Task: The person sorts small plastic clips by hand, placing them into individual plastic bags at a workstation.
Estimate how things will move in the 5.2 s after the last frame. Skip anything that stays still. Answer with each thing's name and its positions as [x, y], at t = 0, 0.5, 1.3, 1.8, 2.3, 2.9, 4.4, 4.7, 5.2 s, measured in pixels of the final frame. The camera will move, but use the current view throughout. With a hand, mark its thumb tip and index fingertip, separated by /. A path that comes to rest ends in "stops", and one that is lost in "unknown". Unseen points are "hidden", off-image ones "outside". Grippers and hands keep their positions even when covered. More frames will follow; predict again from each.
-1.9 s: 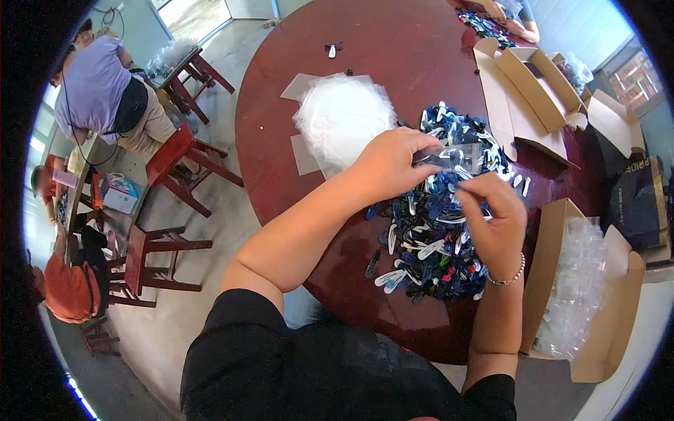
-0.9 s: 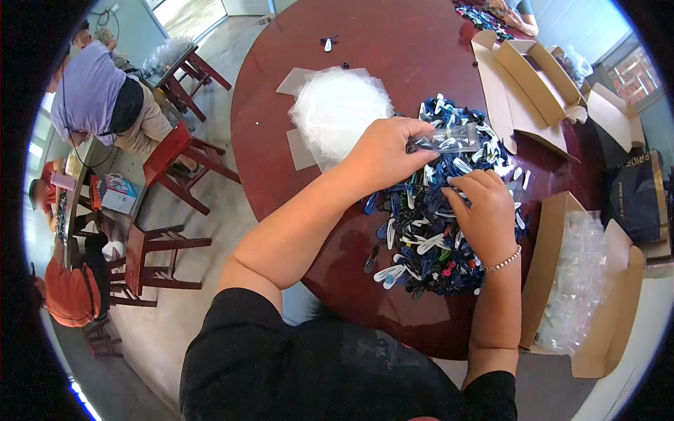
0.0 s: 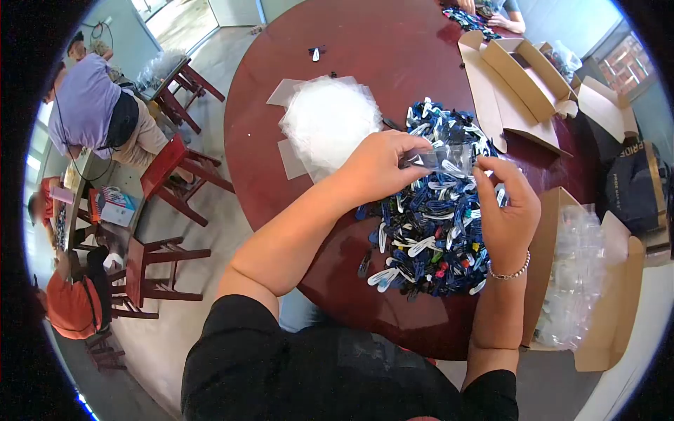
small clear plastic bag: [440, 159] [441, 180] [454, 169] [462, 162] [607, 213] [585, 234] hidden hidden hidden
small clear plastic bag: hidden hidden hidden hidden hidden hidden [361, 169] [435, 152] [458, 160]
left hand: [425, 174]/[426, 151] [438, 171]/[455, 181] [437, 157]/[451, 173] [442, 178]/[449, 176] [440, 177]/[449, 174] [442, 177]/[447, 173] [441, 216]/[434, 205] [441, 178]/[435, 133] [433, 170]/[437, 174]
right hand: [479, 175]/[483, 163] [452, 182]/[460, 169] [472, 172]/[472, 174] [482, 175]/[483, 172] [612, 220]/[610, 219] [592, 251]/[597, 246] [384, 211]/[379, 183] [470, 160]/[461, 155] [505, 159]/[515, 138]

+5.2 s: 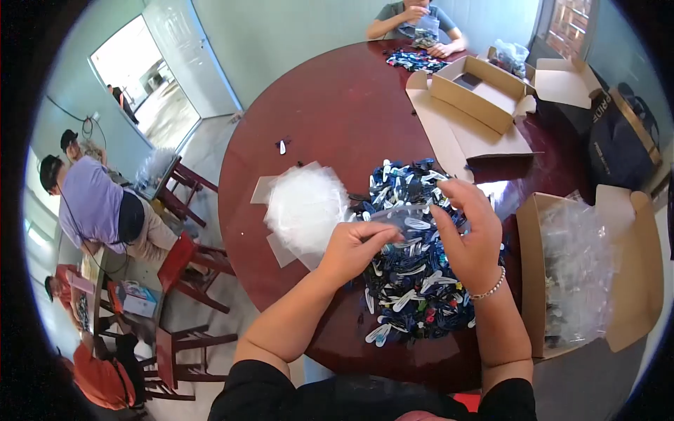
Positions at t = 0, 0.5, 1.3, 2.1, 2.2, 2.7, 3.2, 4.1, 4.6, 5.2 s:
small clear plastic bag: [405, 220] [392, 236] [390, 237] [392, 235] [392, 235] [394, 234] [376, 213] [392, 221] [381, 222] [380, 220]
left hand: [391, 233]/[398, 235] [394, 243]/[400, 236] [380, 236]/[394, 216] [397, 272]/[410, 242] [396, 272]/[410, 242] [390, 243]/[391, 228] [381, 227]/[377, 211] [388, 235]/[383, 219] stops
right hand: [443, 205]/[445, 183] [401, 247]/[397, 238] [399, 256]/[390, 246] [384, 278]/[376, 265] [384, 279]/[376, 265] [420, 247]/[411, 229] [421, 253]/[419, 232] [430, 217]/[423, 211] [404, 233]/[412, 221] [421, 212]/[427, 214]

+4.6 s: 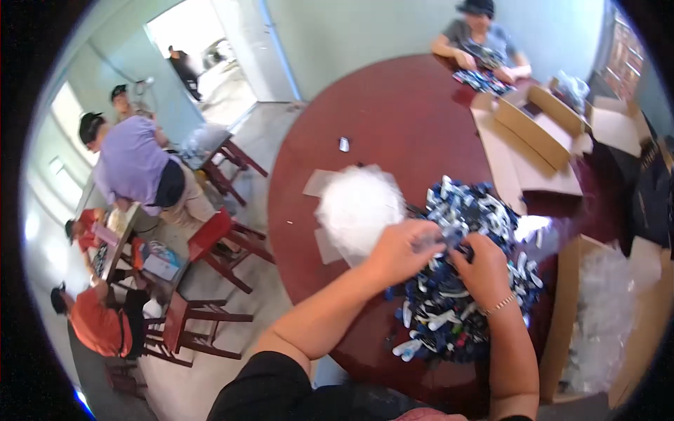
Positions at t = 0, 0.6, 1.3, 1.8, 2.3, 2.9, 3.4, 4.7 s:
small clear plastic bag: [437, 239] [437, 237] [442, 255] [453, 261] [447, 259] [445, 236] stops
left hand: [440, 249]/[437, 235] [441, 249]/[437, 236] [449, 272]/[451, 255] [454, 278]/[456, 259] [449, 281]/[458, 263] [447, 258]/[451, 246] stops
right hand: [456, 254]/[465, 244] [479, 237]/[483, 240] [461, 259]/[462, 246] [480, 258]/[475, 233] [463, 266]/[461, 246] [522, 239]/[524, 231] [531, 232]/[533, 231] [512, 233]/[514, 220]

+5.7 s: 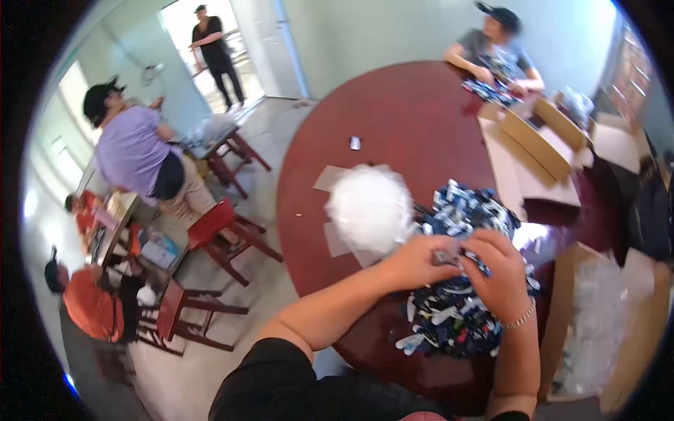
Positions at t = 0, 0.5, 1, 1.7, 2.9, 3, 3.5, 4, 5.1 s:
small clear plastic bag: [450, 256] [452, 255] [429, 202] [443, 214] [460, 246] [453, 250] [438, 217] [458, 248] [603, 270]
blue snap hair clip: hidden hidden hidden hidden [476, 254] [469, 251] [444, 239] hidden hidden
left hand: [454, 273]/[461, 251] [456, 273]/[462, 257] [437, 223]/[438, 216] [446, 236]/[446, 226] [460, 269]/[466, 255] [460, 276]/[468, 260] [433, 206]/[460, 220] [448, 283]/[463, 261] [458, 260]/[466, 256]
right hand: [467, 258]/[468, 246] [474, 252]/[468, 244] [501, 207]/[501, 201] [514, 250]/[512, 239] [484, 263]/[485, 255] [473, 261]/[473, 251] [510, 239]/[510, 226] [473, 263]/[482, 242] [600, 266]/[605, 265]

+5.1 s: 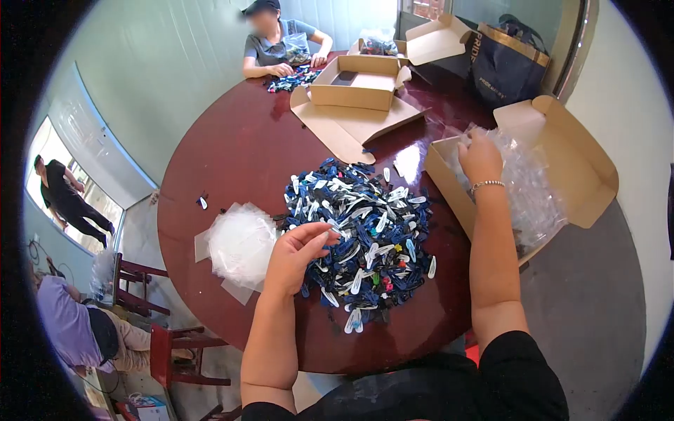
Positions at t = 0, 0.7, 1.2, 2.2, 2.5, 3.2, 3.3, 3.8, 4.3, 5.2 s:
small clear plastic bag: hidden [282, 267] [284, 266] [319, 208] [313, 204] [309, 208] [311, 210] [313, 216] [303, 222] [306, 244]
left hand: [323, 234]/[329, 226] [338, 263]/[316, 271] [346, 270]/[336, 272] [311, 229]/[314, 229] [307, 227]/[310, 229] [305, 227]/[306, 224] [305, 228]/[305, 224] [308, 229]/[306, 222] [302, 230]/[301, 214] [324, 249]/[313, 210]
right hand: [465, 141]/[470, 137] [284, 251]/[269, 236] [292, 262]/[278, 254] [330, 194]/[323, 188] [327, 187]/[323, 174] [322, 203]/[314, 174] [325, 207]/[324, 195] [323, 206]/[321, 201] [321, 227]/[309, 225] [326, 256]/[309, 252]

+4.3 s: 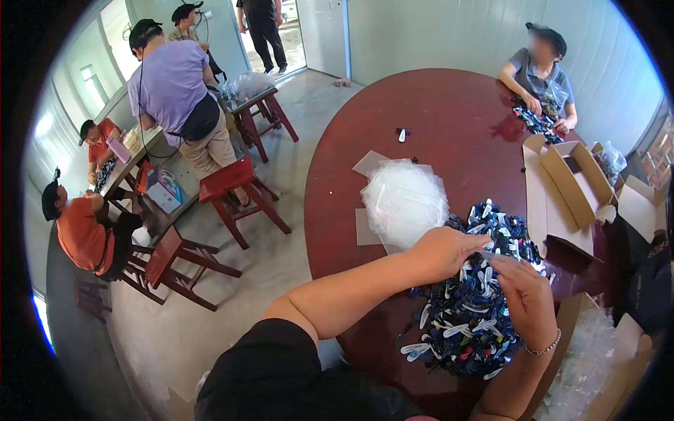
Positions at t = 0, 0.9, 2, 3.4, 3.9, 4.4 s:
small clear plastic bag: [488, 256] [472, 273] [481, 272] [480, 256] [482, 256] [482, 266]
left hand: [471, 254]/[481, 242] [470, 286]/[498, 254] [472, 281]/[481, 266] [471, 262]/[476, 246] [473, 261]/[477, 244] [472, 270]/[477, 256]
right hand: [502, 280]/[496, 267] [478, 300]/[472, 284] [483, 299]/[479, 288] [539, 299]/[540, 297] [504, 371]/[511, 361] [499, 365]/[509, 361]

